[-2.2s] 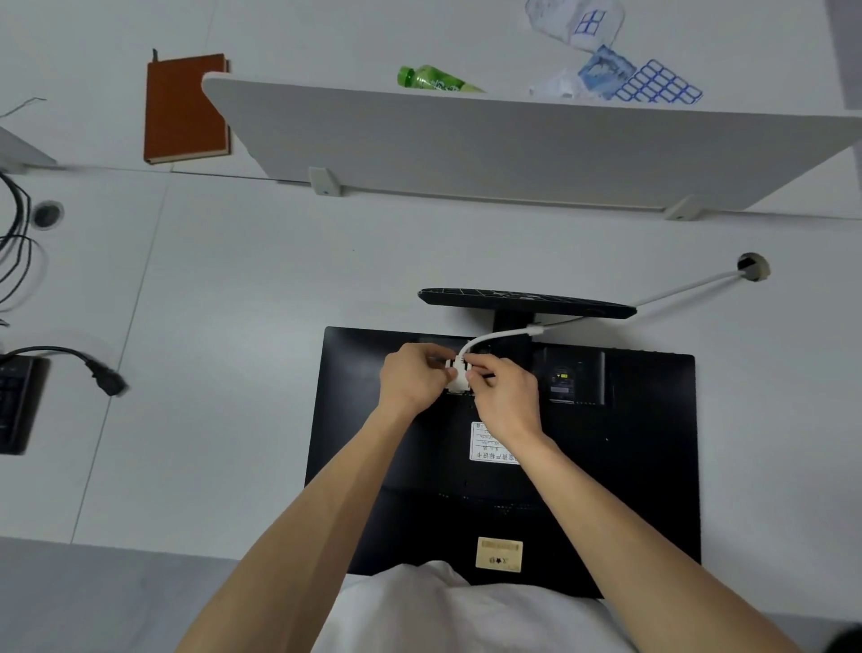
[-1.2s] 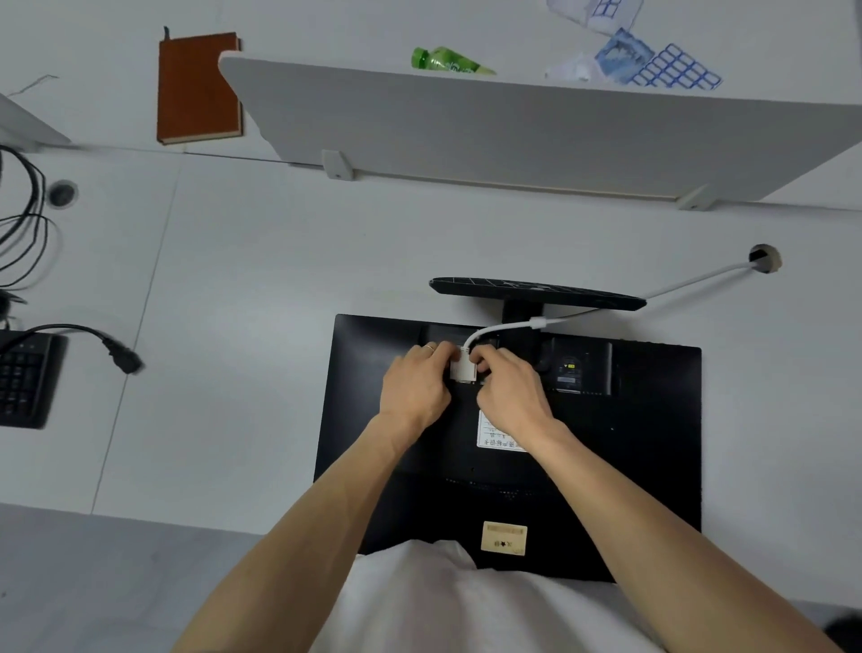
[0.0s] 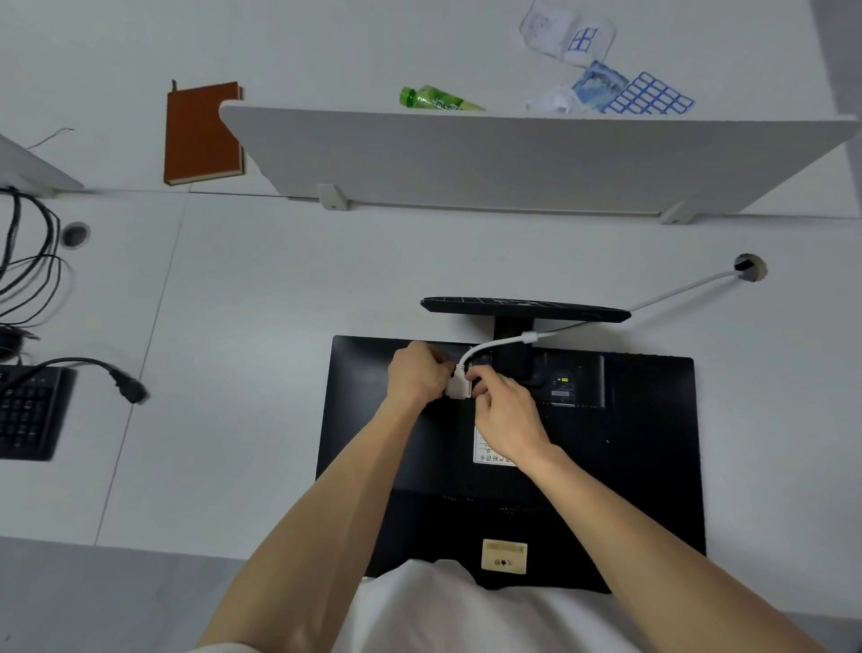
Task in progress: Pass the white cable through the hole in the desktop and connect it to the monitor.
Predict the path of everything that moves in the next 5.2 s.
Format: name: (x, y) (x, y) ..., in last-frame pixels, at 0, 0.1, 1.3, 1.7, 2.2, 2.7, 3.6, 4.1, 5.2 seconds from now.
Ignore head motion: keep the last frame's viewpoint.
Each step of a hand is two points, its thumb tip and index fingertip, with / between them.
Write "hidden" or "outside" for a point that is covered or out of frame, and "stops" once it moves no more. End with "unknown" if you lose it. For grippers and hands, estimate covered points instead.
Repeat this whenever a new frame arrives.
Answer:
right hand: (488, 395)/(467, 378) (487, 395)/(468, 379) (488, 395)/(467, 379) (488, 394)/(467, 378) (479, 365)/(462, 363) (471, 365)/(471, 378) (475, 367)/(477, 374) (476, 366)/(478, 370) (466, 362)/(472, 366)

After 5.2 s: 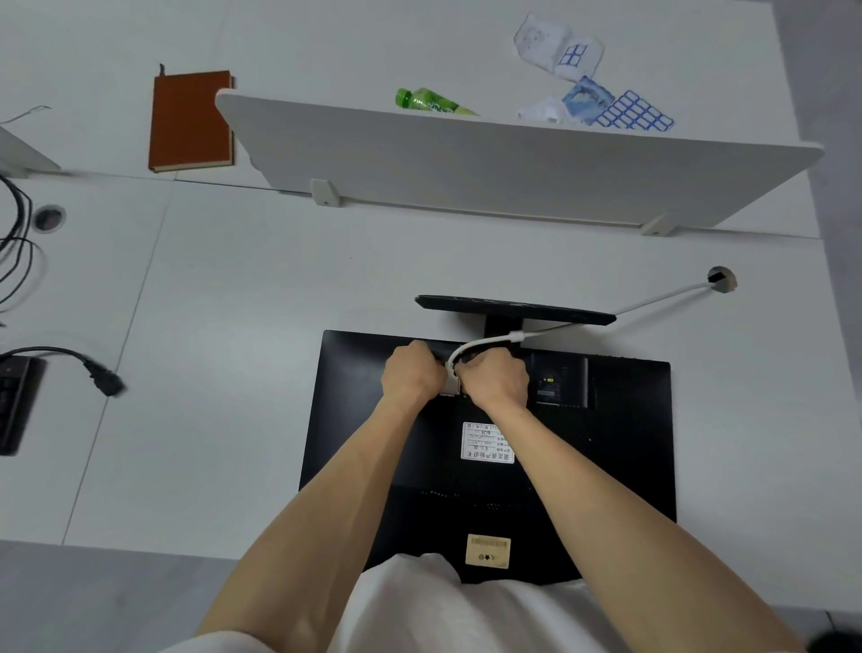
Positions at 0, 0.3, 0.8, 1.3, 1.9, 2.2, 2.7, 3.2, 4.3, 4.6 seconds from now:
left hand: (432, 364)/(429, 373) (439, 361)/(430, 371) (437, 365)/(429, 374) (434, 357)/(423, 361) (434, 365)/(432, 378) (429, 367)/(433, 379) (452, 357)/(446, 355) (434, 358)/(444, 350) (432, 362)/(431, 376) (434, 364)/(429, 375)
right hand: (456, 361)/(461, 365) (462, 359)/(462, 373) (460, 363)/(460, 375) (467, 369)/(462, 362) (466, 372)/(460, 366) (468, 372)/(462, 365) (466, 364)/(454, 359) (464, 366)/(469, 382) (465, 366)/(465, 367) (467, 363)/(455, 372)

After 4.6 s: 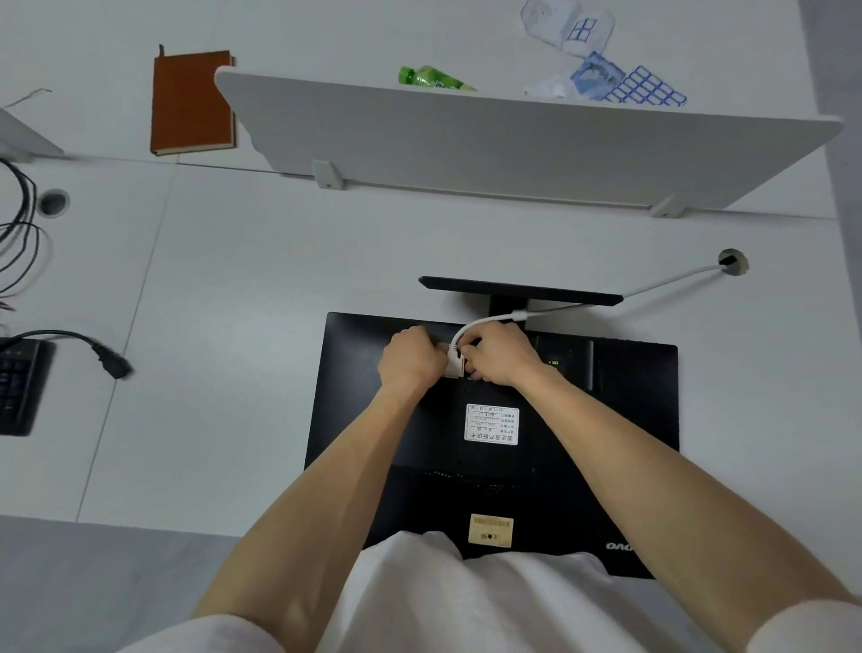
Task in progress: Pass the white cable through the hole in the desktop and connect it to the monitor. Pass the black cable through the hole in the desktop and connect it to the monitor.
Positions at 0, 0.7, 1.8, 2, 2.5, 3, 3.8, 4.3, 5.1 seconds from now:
white monitor cable: (520, 315) (520, 316) (518, 317) (519, 317) (510, 291) stops
black power cable: (54, 333) (54, 333) (54, 333) (54, 333) (54, 333) (54, 333) (54, 333) outside outside
left hand: (438, 347)/(433, 358) (434, 348)/(435, 346) (432, 346)/(423, 348) (437, 346)/(429, 347) (443, 410)/(438, 377) (467, 427)/(447, 367) (147, 412)/(101, 376) outside outside
right hand: (471, 346)/(458, 356) (472, 354)/(469, 352) (473, 355)/(470, 360) (468, 351)/(470, 341) (479, 393)/(481, 376) (490, 405)/(501, 361) (225, 366)/(220, 335) (1, 358)/(26, 315) (148, 326)/(178, 347)

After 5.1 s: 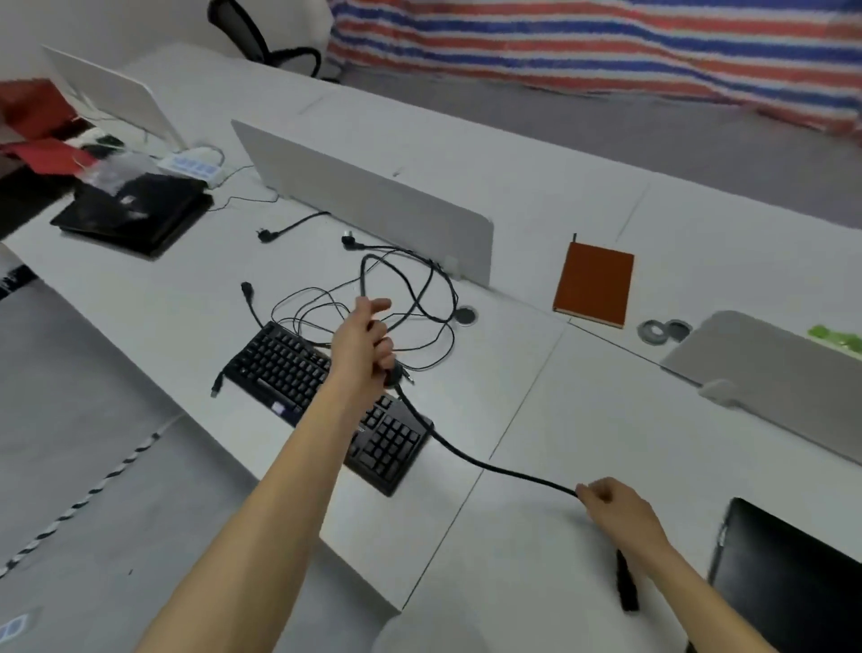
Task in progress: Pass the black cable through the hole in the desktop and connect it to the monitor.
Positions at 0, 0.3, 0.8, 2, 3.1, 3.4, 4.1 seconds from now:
black power cable: (384, 370) (617, 436) (851, 429) outside (505, 232) (452, 197) (411, 225)
left hand: (364, 299)/(392, 311) (601, 426)/(606, 454) (577, 337)/(552, 278) (664, 365)/(634, 381) (365, 309)/(361, 306) (343, 293)/(339, 288) (388, 316)/(384, 321)
right hand: (579, 479)/(586, 508) (639, 330)/(575, 353) outside outside (477, 293)/(522, 293) (433, 289)/(433, 291) (426, 305)/(422, 311)

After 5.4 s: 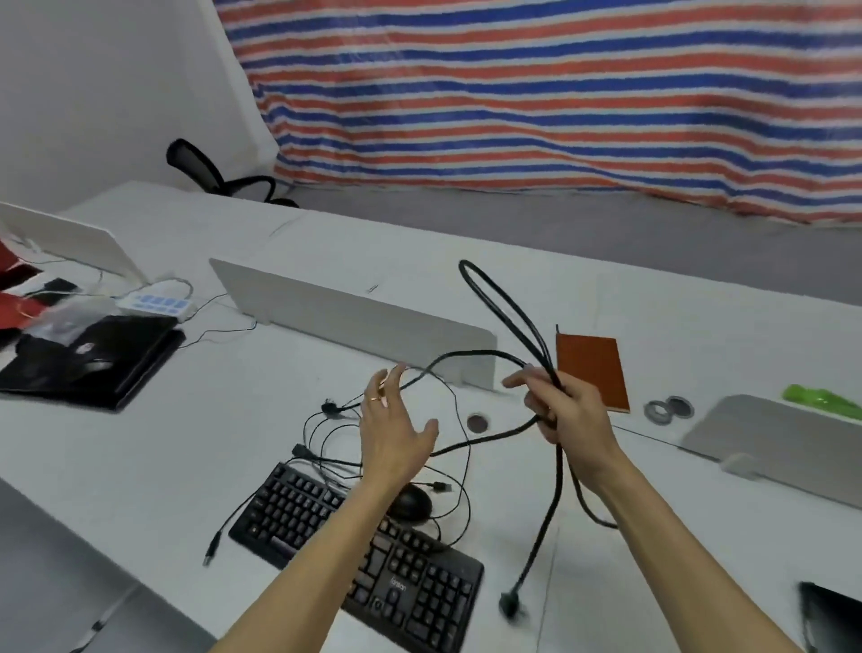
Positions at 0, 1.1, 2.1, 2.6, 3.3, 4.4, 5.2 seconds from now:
black power cable: (505, 299) outside hidden hidden outside outside outside
black power cable: (505, 358) outside outside hidden outside outside outside
left hand: (433, 420)/(401, 369) outside/(855, 615) unknown
right hand: (523, 370)/(504, 386) outside unknown

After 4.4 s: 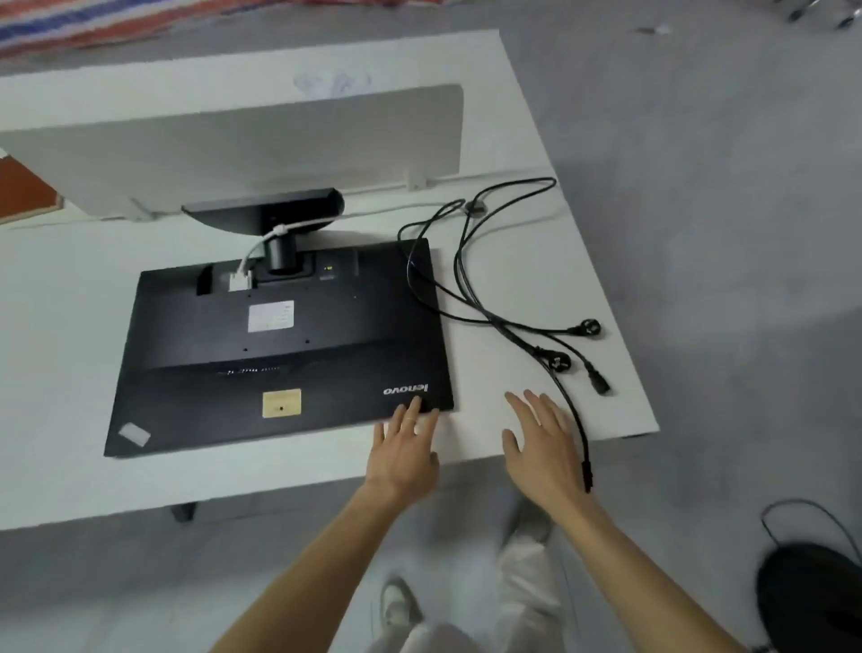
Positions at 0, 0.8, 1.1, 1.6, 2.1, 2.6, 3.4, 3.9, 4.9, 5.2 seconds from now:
black computer tower: hidden (502, 422) (502, 422) (502, 422) (495, 395) (489, 399) (503, 479) (501, 502) (507, 485) (507, 485)
left hand: (429, 452)/(432, 405) (461, 568)/(466, 526) (451, 511)/(451, 482) (477, 384)/(466, 365) (491, 375)/(489, 356) (488, 420)/(491, 398) (510, 522)/(524, 493) (498, 539)/(513, 511) (453, 421)/(458, 401) unknown
right hand: (510, 431)/(512, 394) (530, 591)/(536, 565) (505, 537)/(512, 518) (493, 446)/(501, 433) (506, 395)/(508, 394) (501, 402)/(515, 409) (513, 528)/(508, 531) (538, 533)/(532, 534) (476, 446)/(488, 425) (476, 444)/(487, 423)

